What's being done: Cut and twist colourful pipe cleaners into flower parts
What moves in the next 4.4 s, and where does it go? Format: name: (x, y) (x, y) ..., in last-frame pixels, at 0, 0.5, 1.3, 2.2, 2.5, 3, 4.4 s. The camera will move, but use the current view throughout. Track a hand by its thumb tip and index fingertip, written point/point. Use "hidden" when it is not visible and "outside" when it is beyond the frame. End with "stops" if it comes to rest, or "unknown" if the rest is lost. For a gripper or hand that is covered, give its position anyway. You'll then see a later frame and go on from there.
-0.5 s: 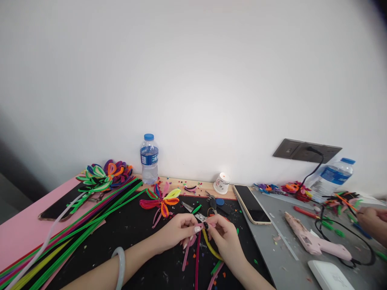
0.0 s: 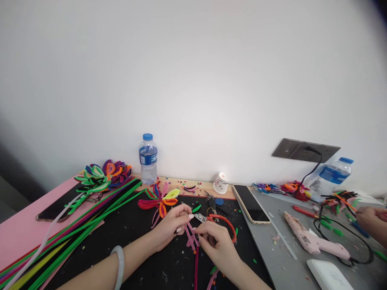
light pink pipe cleaner: (190, 234) (190, 236) (194, 226) (187, 219) (188, 209) hidden hidden
magenta pipe cleaner: (197, 264) (197, 264) (197, 264) (202, 253) (207, 242) (200, 226) (197, 220)
left hand: (194, 215)/(191, 216) (196, 220)/(192, 214) (195, 222)/(202, 217) (192, 210)/(195, 214) (191, 208)/(191, 214) (193, 212)/(202, 218) (191, 210)/(195, 217)
right hand: (202, 236)/(194, 235) (198, 241)/(194, 244) (197, 234)/(197, 248) (205, 241)/(201, 238) (205, 228)/(203, 227) stops

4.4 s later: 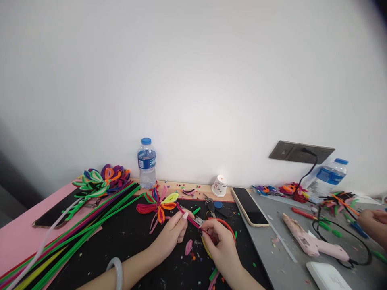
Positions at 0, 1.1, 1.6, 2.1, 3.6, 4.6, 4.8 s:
magenta pipe cleaner: (195, 223) (196, 240) (197, 242) (201, 241) (202, 229) (202, 225) (204, 225)
left hand: (189, 214)/(193, 220) (199, 236)/(195, 258) (201, 257)/(198, 268) (199, 246)/(202, 257) (196, 231)/(190, 248) (193, 222)/(184, 238) (195, 224)/(184, 242)
right hand: (205, 232)/(201, 232) (199, 231)/(203, 238) (194, 243)/(196, 238) (203, 225)/(207, 234) (214, 224)/(209, 223) (212, 221)/(210, 223) (214, 219)/(213, 226)

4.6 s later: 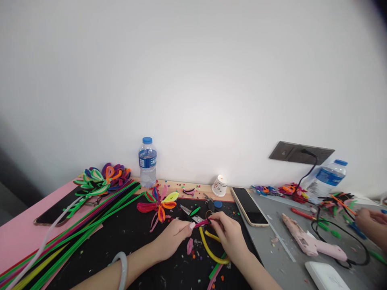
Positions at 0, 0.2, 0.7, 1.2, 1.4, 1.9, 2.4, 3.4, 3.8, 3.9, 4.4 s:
left hand: (194, 221)/(184, 237) (195, 223)/(185, 241) (197, 228)/(187, 244) (196, 226)/(188, 243) (195, 225)/(190, 243) (198, 232)/(196, 243) (196, 229)/(195, 243) (192, 221)/(190, 236) (193, 221)/(189, 233) (193, 220)/(189, 233) (195, 224)/(190, 238)
right hand: (212, 220)/(210, 222) (214, 219)/(213, 225) (214, 213)/(216, 226) (216, 211)/(215, 220) (213, 225)/(209, 215) (205, 227)/(206, 229) (206, 223)/(208, 226) (206, 222)/(207, 226) (206, 222)/(209, 227) (207, 222)/(209, 227) (210, 217)/(212, 226)

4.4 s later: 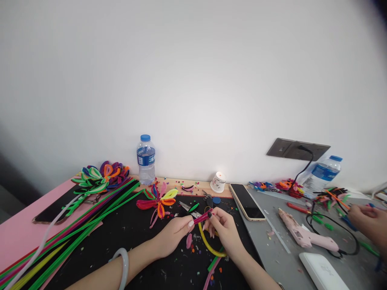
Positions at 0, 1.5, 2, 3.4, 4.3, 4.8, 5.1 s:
magenta pipe cleaner: (202, 217) (205, 256) (207, 240) (203, 222) (204, 233) (205, 242) (207, 237)
left hand: (194, 219)/(189, 233) (196, 247)/(184, 261) (196, 241)/(189, 250) (199, 233)/(193, 247) (196, 225)/(189, 236) (197, 234)/(190, 243) (198, 234)/(193, 246)
right hand: (209, 212)/(210, 221) (195, 250)/(197, 251) (195, 245)/(202, 248) (196, 232)/(200, 241) (206, 226)/(201, 219) (202, 233)/(199, 236) (202, 234)/(201, 241)

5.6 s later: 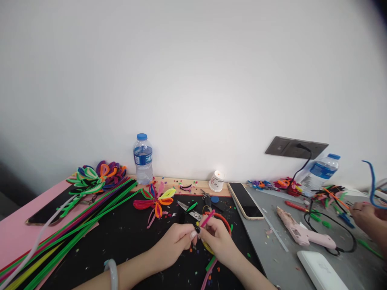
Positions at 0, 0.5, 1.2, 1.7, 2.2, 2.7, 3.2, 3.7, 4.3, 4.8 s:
light pink pipe cleaner: hidden hidden (190, 239) (190, 243) (191, 244) (197, 242) (194, 251) (191, 235) (194, 241) (193, 236)
magenta pipe cleaner: (206, 220) (200, 212) (192, 215) (189, 217) (184, 221) (182, 228) (185, 247) (185, 235) (189, 244) (187, 241)
left hand: (196, 231)/(193, 248) (194, 222)/(197, 237) (196, 223)/(195, 226) (194, 221)/(193, 223) (195, 223)/(195, 226) (190, 217)/(195, 224) (198, 229)/(198, 228) (191, 215)/(186, 225) (196, 227)/(191, 233) (196, 222)/(190, 231)
right hand: (197, 229)/(201, 237) (202, 218)/(203, 226) (195, 229)/(198, 223) (193, 232)/(197, 232) (194, 229)/(199, 229) (197, 226)/(200, 226) (202, 218)/(203, 222) (200, 217)/(205, 231) (205, 211)/(209, 224) (205, 213)/(210, 224)

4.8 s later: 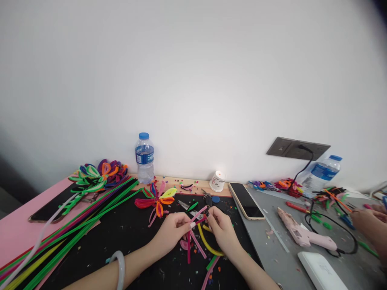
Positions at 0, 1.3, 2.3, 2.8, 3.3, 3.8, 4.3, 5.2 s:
light pink pipe cleaner: (194, 236) (188, 214) (188, 211) (188, 214) (189, 218) (190, 219) (190, 223) (192, 219)
magenta pipe cleaner: (189, 240) (192, 222) (193, 218) (192, 219) (193, 219) (193, 216) stops
left hand: (197, 222)/(191, 230) (191, 212)/(190, 220) (191, 213)/(192, 217) (191, 212)/(191, 217) (192, 213)/(191, 218) (193, 214)/(195, 218) (195, 218)/(195, 218) (195, 218)/(191, 226)
right hand: (207, 213)/(211, 224) (201, 236)/(197, 234) (202, 218)/(207, 225) (200, 220)/(206, 227) (202, 218)/(206, 225) (200, 221)/(206, 228) (199, 221)/(205, 229) (204, 214)/(209, 224)

